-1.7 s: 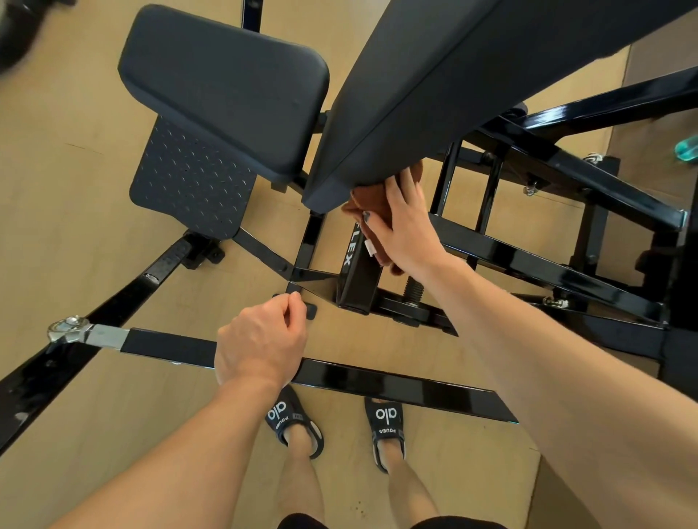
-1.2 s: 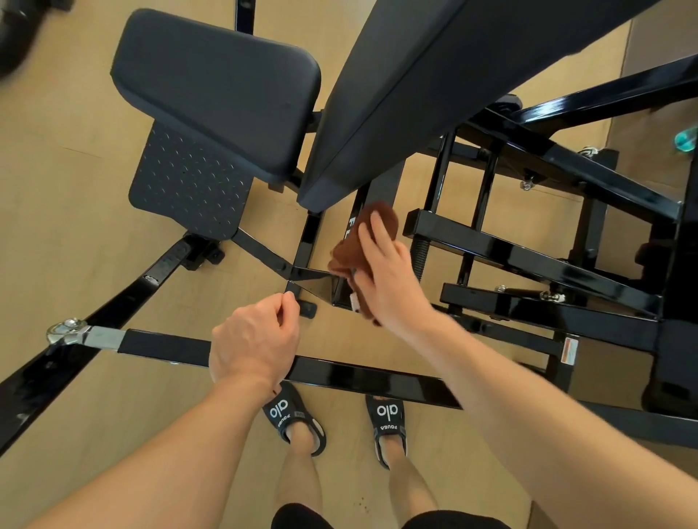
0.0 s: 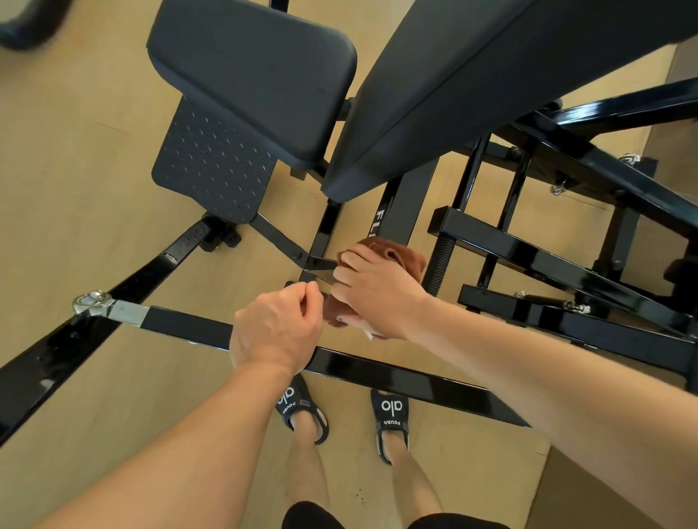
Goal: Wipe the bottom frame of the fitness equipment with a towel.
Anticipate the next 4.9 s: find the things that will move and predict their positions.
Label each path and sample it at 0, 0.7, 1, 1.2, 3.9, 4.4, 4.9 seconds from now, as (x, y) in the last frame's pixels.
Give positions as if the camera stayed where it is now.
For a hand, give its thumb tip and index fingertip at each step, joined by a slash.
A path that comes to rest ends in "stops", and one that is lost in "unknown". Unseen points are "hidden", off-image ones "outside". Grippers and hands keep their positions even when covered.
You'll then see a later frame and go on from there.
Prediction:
brown towel: (380, 278) (342, 279) (321, 342) (273, 436) hidden (329, 285) (318, 275)
left hand: (310, 278)/(302, 318) (314, 273)/(306, 308) (298, 291)/(296, 312) (255, 361)/(256, 385) unknown
right hand: (336, 315)/(340, 295) (338, 231)/(336, 259) (335, 343)/(314, 358) (276, 437)/(265, 437) unknown

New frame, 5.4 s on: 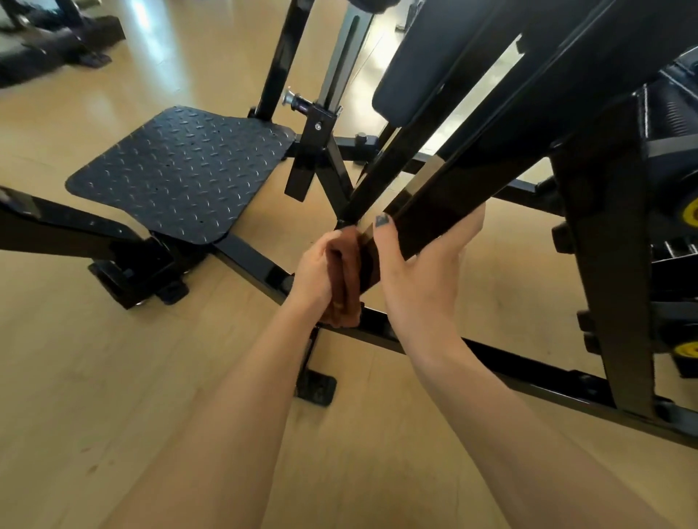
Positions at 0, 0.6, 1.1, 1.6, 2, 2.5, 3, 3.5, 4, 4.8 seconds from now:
brown towel: (342, 277) (322, 302) (343, 277) (319, 313) (334, 307) (299, 289) (312, 335) (241, 331) (256, 304) (231, 256)
left hand: (348, 229)/(359, 238) (324, 260)/(333, 270) (346, 229)/(357, 243) (313, 281)/(317, 291) (309, 269)/(314, 295) (303, 271)/(316, 294) (297, 316)/(296, 316) (245, 306)/(237, 312) (231, 283)/(249, 276) (219, 290)/(182, 250)
right hand: (374, 211)/(471, 181) (368, 248)/(431, 219) (358, 273)/(420, 227) (348, 283)/(419, 226) (350, 278)/(425, 222) (256, 301)/(296, 291) (309, 329)/(322, 324) (275, 340)/(269, 305) (231, 290)/(238, 258) (240, 280)/(218, 254)

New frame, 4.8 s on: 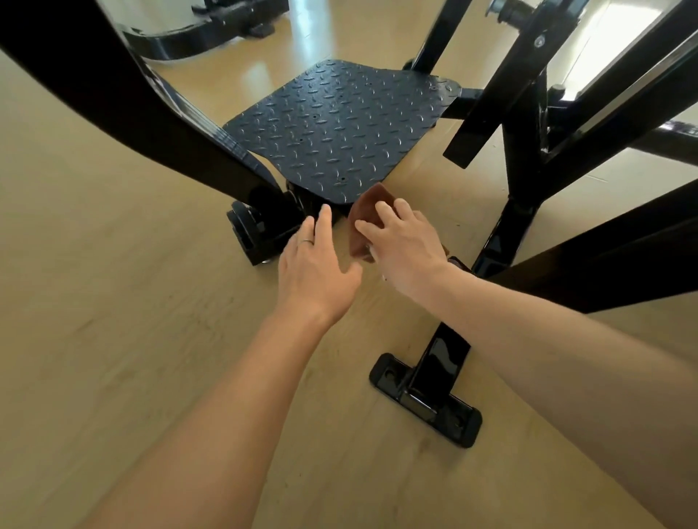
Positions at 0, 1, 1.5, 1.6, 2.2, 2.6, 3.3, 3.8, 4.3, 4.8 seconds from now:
brown towel: (372, 221) (386, 232) (408, 254) (392, 241) (395, 251) (257, 110) hidden hidden hidden hidden
left hand: (355, 260)/(322, 203) (451, 369)/(434, 345) (446, 366)/(437, 348) (444, 367)/(436, 351) (397, 359)/(384, 325) outside/(20, 129) unknown
right hand: (376, 254)/(357, 216) (388, 252)/(384, 215) (413, 277)/(414, 252) (406, 253)/(412, 237) (403, 263)/(416, 257) (230, 29)/(227, 57) unknown

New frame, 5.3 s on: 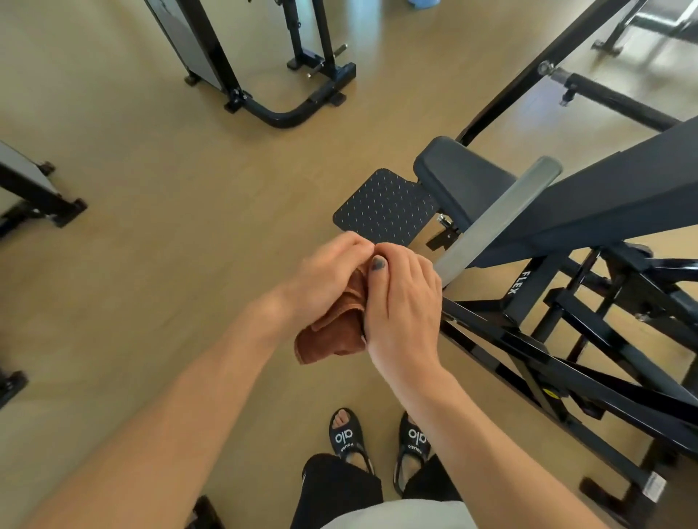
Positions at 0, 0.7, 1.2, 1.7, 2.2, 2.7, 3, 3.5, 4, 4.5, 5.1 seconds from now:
brown towel: (339, 316) (346, 286) (352, 290) (352, 309) (323, 312) (348, 288) (322, 308) (342, 286) (319, 288) (318, 290) (314, 294)
left hand: (371, 247)/(376, 259) (369, 250)/(379, 271) (375, 257)/(389, 278) (367, 268)/(385, 275) (378, 271)/(394, 280) (367, 261)/(373, 265) (383, 260)/(381, 275) (361, 257)/(362, 269) (362, 270)/(375, 273) (369, 267)/(371, 263) (355, 273)/(363, 248)
right hand: (387, 257)/(369, 254) (398, 258)/(374, 265) (426, 264)/(410, 255) (422, 267)/(400, 265) (400, 253)/(394, 260) (406, 245)/(401, 266) (400, 247)/(397, 260) (403, 250)/(400, 265) (344, 265)/(354, 260) (353, 235)/(362, 266) (359, 237)/(361, 269)

